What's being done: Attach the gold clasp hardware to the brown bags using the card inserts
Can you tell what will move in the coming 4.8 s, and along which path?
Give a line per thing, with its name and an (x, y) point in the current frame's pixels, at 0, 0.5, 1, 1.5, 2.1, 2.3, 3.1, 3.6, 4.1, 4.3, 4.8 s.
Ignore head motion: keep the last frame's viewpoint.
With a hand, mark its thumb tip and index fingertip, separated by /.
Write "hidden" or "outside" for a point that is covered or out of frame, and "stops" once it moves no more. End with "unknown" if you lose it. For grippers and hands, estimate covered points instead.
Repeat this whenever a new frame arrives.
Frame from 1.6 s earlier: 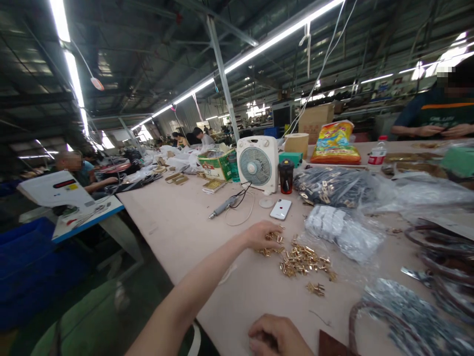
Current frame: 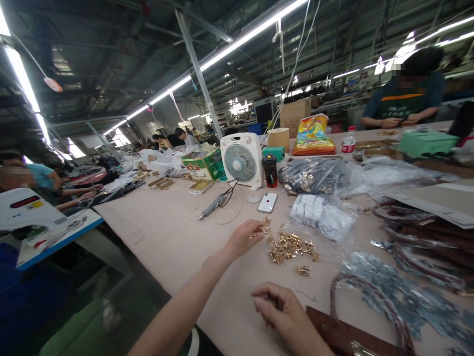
brown leather bag panel with handle: (355, 336) (355, 336) (355, 336) (355, 336) outside outside outside outside outside outside outside
small gold clasp piece: (263, 229) (272, 280) outside outside outside outside outside outside outside outside outside
left hand: (263, 237)/(266, 227) (269, 295)/(270, 276) outside/(258, 346) outside outside outside outside outside/(404, 352) outside/(405, 339) outside/(411, 355) outside
right hand: (256, 302)/(253, 301) (272, 286)/(269, 281) outside outside outside outside outside outside outside outside outside

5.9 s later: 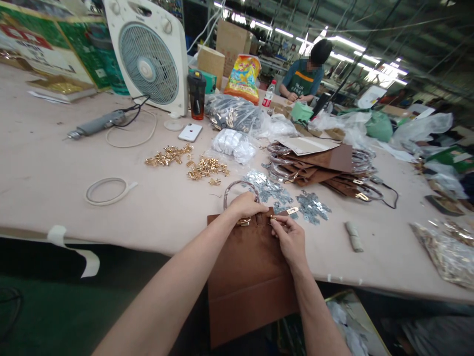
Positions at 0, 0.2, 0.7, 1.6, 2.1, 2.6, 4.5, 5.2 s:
brown leather bag panel with handle: (250, 274) (249, 275) (246, 268) hidden hidden hidden hidden (263, 280)
small gold clasp piece: (272, 219) (271, 217) (265, 217) (274, 207) (255, 210) (260, 216) hidden hidden
left hand: (267, 210)/(257, 212) (267, 210)/(258, 211) (266, 210)/(259, 210) (261, 183)/(261, 170) (163, 215)/(128, 156) (152, 238)/(155, 189) (226, 245)/(207, 197) (211, 217)/(212, 208)
right hand: (272, 220)/(273, 219) (271, 220)/(272, 220) (266, 219)/(266, 220) (275, 209)/(277, 196) (261, 213)/(265, 189) (267, 216)/(263, 194) (329, 240)/(290, 236) (271, 228)/(270, 221)

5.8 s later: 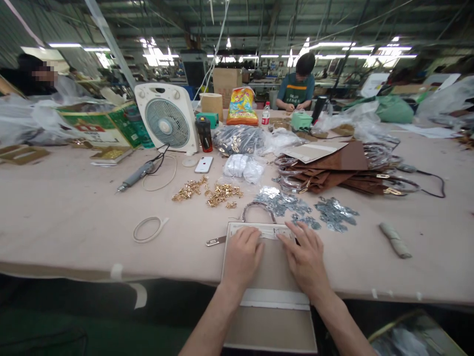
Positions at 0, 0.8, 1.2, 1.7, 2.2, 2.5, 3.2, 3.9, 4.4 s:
brown leather bag panel with handle: (270, 282) (262, 269) (274, 279) (266, 267) (266, 251) (268, 273) stops
left hand: (261, 243)/(264, 233) (259, 241)/(264, 240) (268, 242)/(272, 236) (285, 234)/(284, 234) (284, 232)/(285, 234) (286, 236)/(286, 233) (290, 244)/(285, 229) (291, 240)/(284, 228) (289, 239)/(284, 228)
right hand: (290, 245)/(278, 236) (279, 250)/(268, 235) (290, 243)/(288, 228) (296, 242)/(286, 230) (297, 240)/(289, 228) (317, 202)/(310, 200) (290, 207)/(289, 206) (287, 232)/(285, 231) (283, 231)/(282, 230)

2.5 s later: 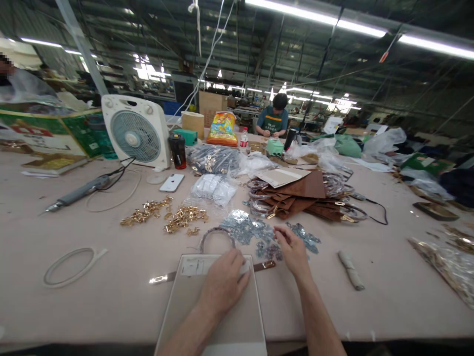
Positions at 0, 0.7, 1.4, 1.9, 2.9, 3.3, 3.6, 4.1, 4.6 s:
left hand: (244, 273)/(245, 269) (248, 284)/(244, 264) (248, 280)/(243, 264) (246, 278)/(243, 263) (216, 277)/(218, 268) (217, 275)/(217, 264) (217, 273)/(218, 262) (222, 285)/(216, 261) (221, 282)/(215, 261)
right hand: (278, 233)/(273, 229) (256, 235)/(255, 234) (243, 270)/(244, 267) (240, 268)/(242, 265) (282, 259)/(276, 258) (309, 231)/(303, 232) (279, 236)/(277, 232) (268, 237)/(270, 235) (212, 267)/(214, 267)

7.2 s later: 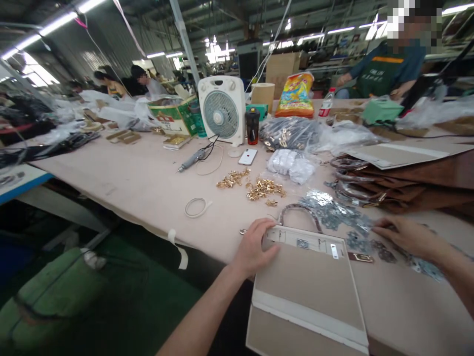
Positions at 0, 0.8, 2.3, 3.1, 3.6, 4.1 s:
left hand: (277, 247)/(280, 226) (277, 241)/(276, 240) (281, 245)/(280, 232) (280, 248)/(279, 232) (283, 241)/(289, 231) (343, 281)/(344, 261)
right hand: (364, 213)/(363, 218) (274, 227)/(276, 224) (279, 237)/(272, 235) (280, 239)/(273, 231) outside unknown

